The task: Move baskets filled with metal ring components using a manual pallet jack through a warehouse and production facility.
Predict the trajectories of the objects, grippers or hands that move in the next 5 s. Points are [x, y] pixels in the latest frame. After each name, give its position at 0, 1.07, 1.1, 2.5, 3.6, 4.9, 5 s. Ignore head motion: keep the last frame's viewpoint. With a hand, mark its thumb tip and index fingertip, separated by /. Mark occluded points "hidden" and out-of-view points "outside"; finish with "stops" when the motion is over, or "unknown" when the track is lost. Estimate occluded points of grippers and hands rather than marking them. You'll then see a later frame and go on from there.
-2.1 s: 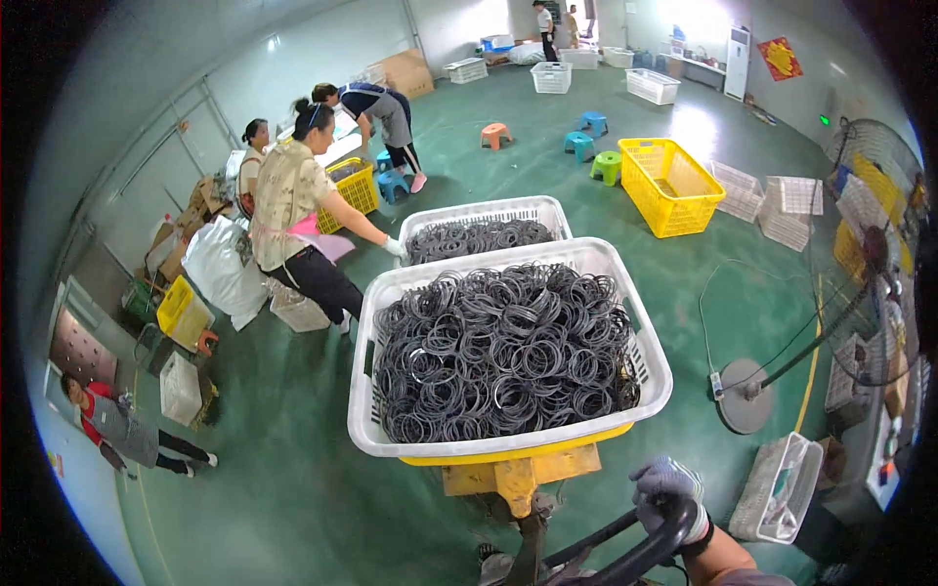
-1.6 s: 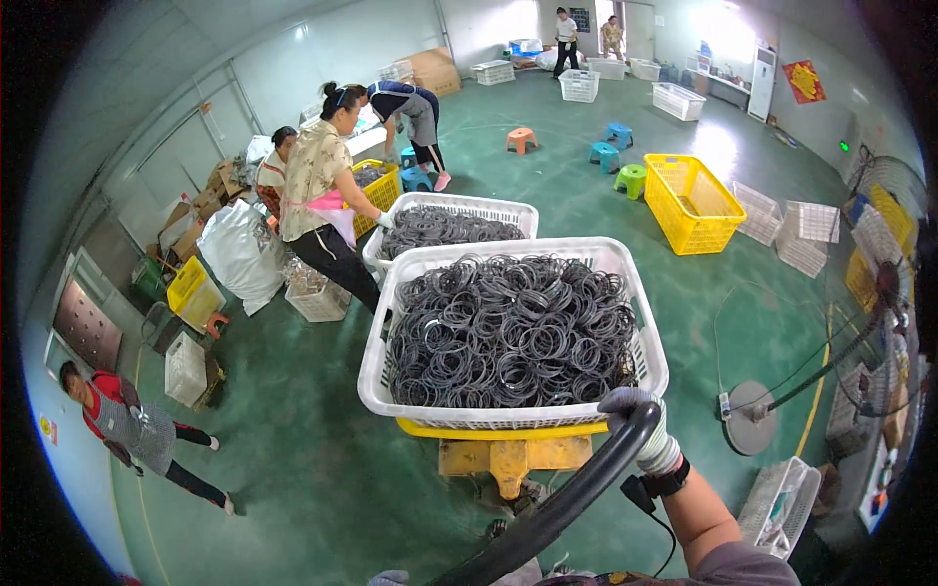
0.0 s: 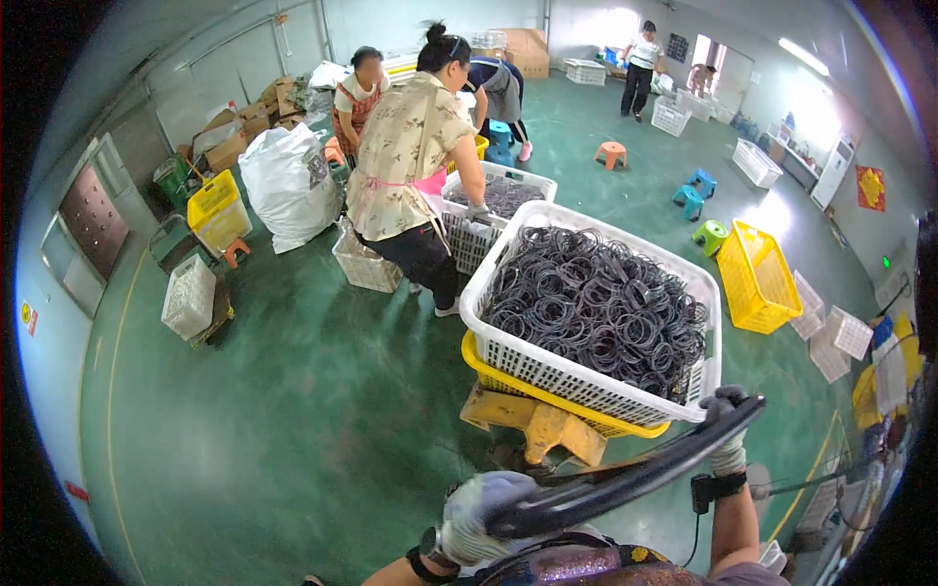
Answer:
yellow pallet jack with black handle: [545, 437] [538, 414] [538, 413] [578, 315] [585, 289] [587, 264] [587, 261]
left hand: [537, 519]/[535, 490] [553, 465]/[561, 421] [548, 460]/[555, 414] [530, 262]/[530, 257] [516, 237]/[513, 226] [534, 209]/[532, 199] [540, 211]/[536, 200]
right hand: [713, 401]/[715, 401] [750, 435]/[747, 432] [749, 435]/[746, 432] [688, 345]/[694, 338] [662, 319]/[672, 312] [671, 290]/[676, 285] [676, 287]/[682, 285]

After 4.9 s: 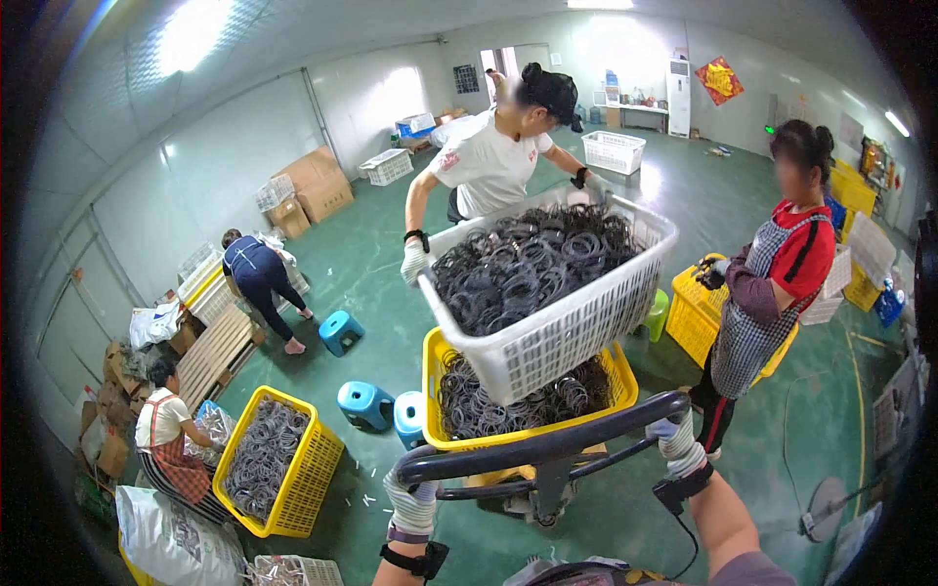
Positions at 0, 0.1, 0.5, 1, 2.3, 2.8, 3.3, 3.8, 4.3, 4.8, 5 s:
yellow pallet jack with black handle: [542, 483] [539, 480] [525, 458] [542, 402] [539, 321] [534, 289] [523, 253] [524, 230] [518, 211] stops
left hand: [441, 470]/[430, 452] [449, 468]/[436, 449] [447, 450]/[436, 431] [432, 417]/[417, 397] [421, 279]/[416, 277] [464, 237]/[464, 244] [458, 206]/[456, 209] [458, 202]/[457, 208] [444, 183]/[444, 189] [442, 254]/[435, 254] [468, 305]/[462, 300]
right hand: [649, 420]/[651, 410] [653, 414]/[658, 403] [658, 406]/[660, 393] [657, 398]/[662, 378] [606, 290]/[603, 281] [615, 230]/[614, 233] [585, 197]/[584, 199] [574, 186]/[575, 188] [555, 168]/[553, 168] [579, 213]/[572, 211] [596, 240]/[590, 245]

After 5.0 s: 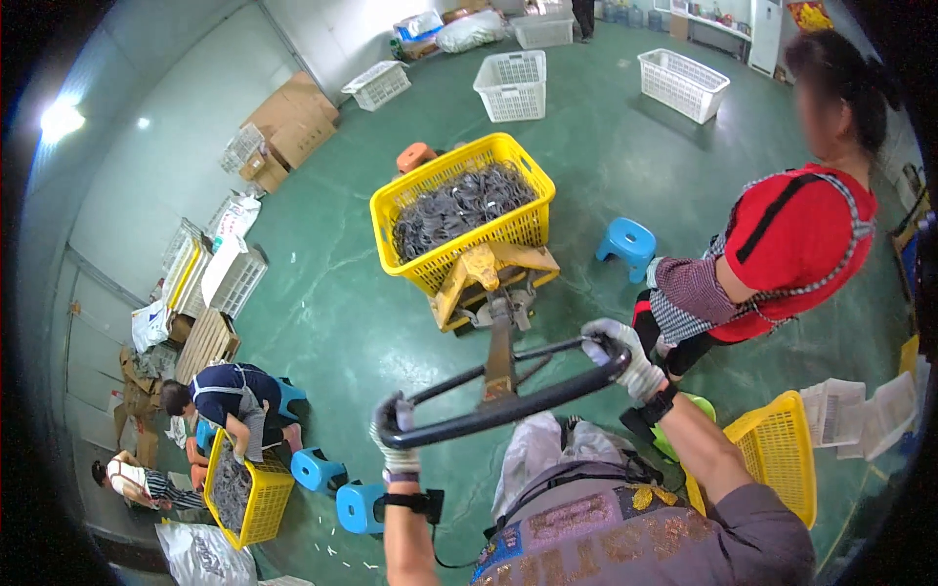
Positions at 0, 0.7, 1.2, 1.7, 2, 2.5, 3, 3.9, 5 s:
yellow pallet jack with black handle: [485, 272] [520, 323] [533, 380] [539, 367] [539, 346] [537, 323] [534, 304] [538, 310] [514, 337]
left hand: [402, 402]/[395, 394] [453, 408]/[443, 397] [422, 508]/[407, 485] [426, 431]/[416, 415] [444, 373]/[438, 364] [440, 350]/[439, 342] [448, 353]/[448, 346] [469, 356]/[465, 350] [489, 441]/[489, 432]
right hand: [594, 333]/[587, 330] [676, 309]/[675, 299] [722, 421]/[721, 416] [707, 423]/[704, 419] [698, 361]/[696, 359] [666, 335]/[666, 332] [665, 320]/[665, 319] [682, 311]/[681, 308] [672, 441]/[677, 424]

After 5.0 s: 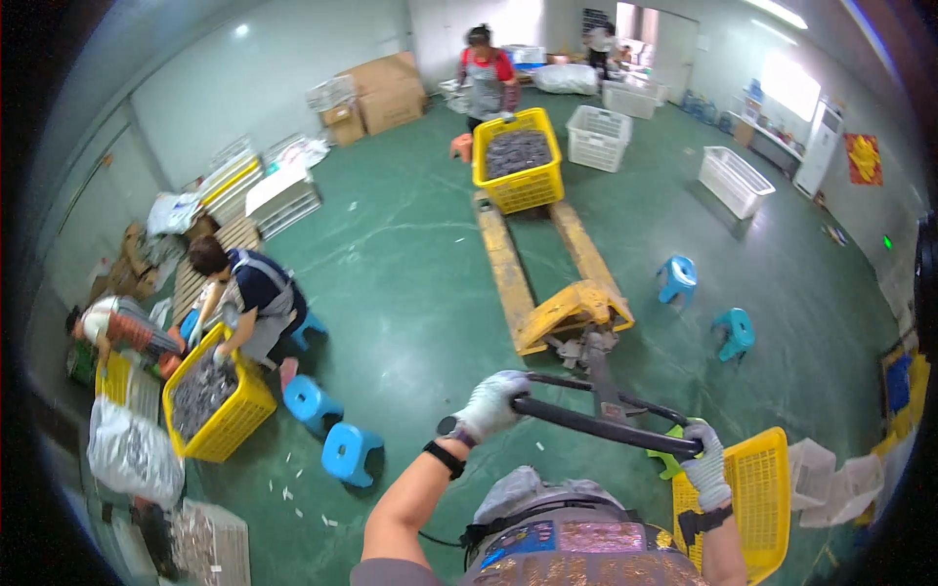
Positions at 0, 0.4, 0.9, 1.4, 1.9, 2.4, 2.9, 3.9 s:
yellow pallet jack with black handle: [582, 305] [596, 329] [587, 335] [559, 399] [511, 485] [489, 582] outside outside
left hand: [525, 398]/[530, 387] [593, 428]/[589, 430] [526, 469]/[528, 461] [469, 540]/[468, 530] outside outside outside outside
right hand: [685, 443]/[692, 430] [690, 468]/[701, 456] [627, 509]/[642, 495] [571, 585]/[589, 576] outside outside outside unknown

